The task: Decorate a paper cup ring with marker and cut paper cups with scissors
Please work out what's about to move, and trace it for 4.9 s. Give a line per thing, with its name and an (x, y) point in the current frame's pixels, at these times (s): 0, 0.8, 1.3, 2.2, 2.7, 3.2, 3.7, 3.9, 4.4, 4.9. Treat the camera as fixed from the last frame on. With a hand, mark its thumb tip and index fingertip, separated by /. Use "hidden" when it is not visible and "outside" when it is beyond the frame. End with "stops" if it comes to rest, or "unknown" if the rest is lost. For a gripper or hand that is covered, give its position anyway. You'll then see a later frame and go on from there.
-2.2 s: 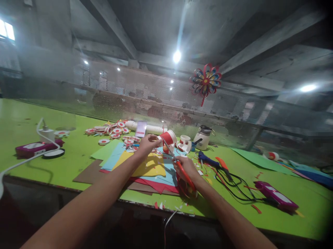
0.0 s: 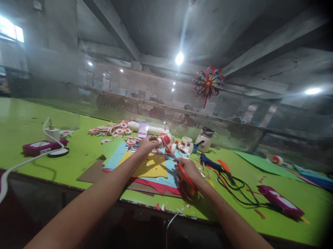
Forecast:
orange-handled scissors: (179, 166) (180, 165) (179, 165) (178, 167) (174, 166) (191, 156) (193, 155) (193, 154) (183, 155) (182, 159)
red and white paper cup: (166, 140) (167, 142) (168, 143) (164, 149) (161, 149) (166, 156) stops
small paper cup base: hidden hidden hidden hidden hidden (167, 140) (169, 129) (169, 132) (162, 135) (163, 133)
left hand: (160, 138)/(159, 136) (161, 139)/(160, 137) (163, 140)/(162, 138) (160, 138)/(161, 136) (161, 137)/(162, 136) (169, 143)/(168, 134) (171, 132)/(169, 126) (171, 134)/(169, 128) (163, 133)/(161, 130) (167, 136)/(163, 129)
right hand: (173, 166)/(175, 164) (173, 166)/(175, 164) (173, 165)/(175, 164) (177, 167)/(179, 164) (176, 169)/(178, 165) (181, 154)/(182, 152) (185, 152)/(185, 150) (185, 150)/(183, 148) (174, 151)/(171, 154) (173, 156)/(173, 154)

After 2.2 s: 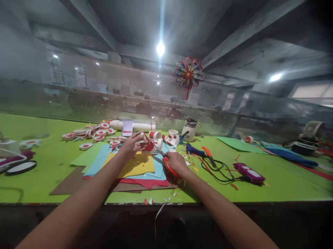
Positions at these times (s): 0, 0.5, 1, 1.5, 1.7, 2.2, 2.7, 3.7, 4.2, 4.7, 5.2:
orange-handled scissors: (165, 160) (161, 159) (176, 148) (177, 147) (176, 146) (166, 148) (166, 153) stops
red and white paper cup: (150, 145) (146, 145) (151, 152) stops
small paper cup base: hidden hidden (150, 136) (151, 125) (152, 127) (145, 131) (146, 129) (147, 130) stops
left hand: (144, 135)/(145, 133) (144, 133)/(145, 133) (152, 139)/(151, 129) (153, 128)/(151, 122) (154, 129)/(152, 123) (146, 130)/(144, 126) (150, 132)/(145, 125) (148, 129)/(147, 127) (146, 128)/(145, 126) (149, 129)/(148, 127) (149, 129)/(147, 127)
right hand: (164, 160)/(166, 157) (163, 162)/(165, 158) (166, 147)/(167, 145) (169, 145)/(170, 143) (168, 143)/(167, 142) (157, 146)/(155, 149) (157, 151)/(157, 149) (158, 152)/(157, 153) (159, 151)/(161, 157) stops

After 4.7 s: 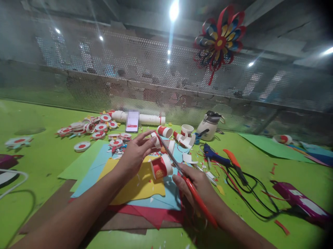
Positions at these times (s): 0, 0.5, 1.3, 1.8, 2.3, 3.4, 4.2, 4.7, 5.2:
right hand: (173, 176)/(173, 179) (172, 176)/(172, 180) (172, 177)/(175, 182) (174, 174)/(177, 185) (173, 175)/(175, 185) (172, 177)/(176, 185) (171, 175)/(169, 182) (172, 174)/(170, 186) (172, 173)/(171, 186)

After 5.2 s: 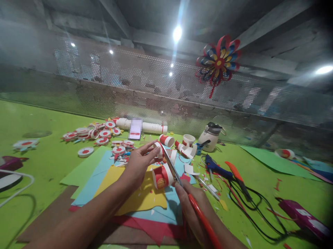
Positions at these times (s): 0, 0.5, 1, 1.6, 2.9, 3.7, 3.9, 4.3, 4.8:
right hand: (175, 183)/(174, 197) (174, 183)/(170, 190) (176, 184)/(176, 193) (179, 185)/(172, 184) (177, 183)/(174, 196) (175, 189)/(176, 191) (176, 190)/(176, 187) stops

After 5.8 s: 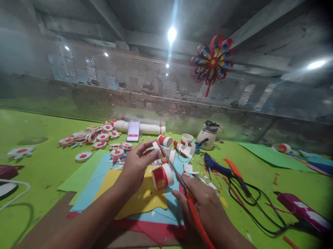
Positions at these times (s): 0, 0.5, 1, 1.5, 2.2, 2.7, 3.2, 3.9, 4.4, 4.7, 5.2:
right hand: (176, 191)/(176, 185) (176, 191)/(178, 189) (178, 189)/(176, 185) (181, 190)/(177, 189) (186, 197)/(176, 184) (185, 194)/(176, 185) (187, 193)/(175, 185) (187, 196)/(175, 185) stops

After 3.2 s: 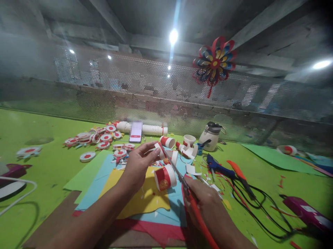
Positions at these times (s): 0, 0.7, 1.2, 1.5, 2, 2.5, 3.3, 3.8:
right hand: (190, 194)/(178, 186) (190, 197)/(178, 186) (190, 196)/(178, 186) (188, 197)/(177, 183) (189, 198)/(178, 188) (190, 197)/(179, 192) (189, 197)/(180, 194) (190, 197)/(182, 196)

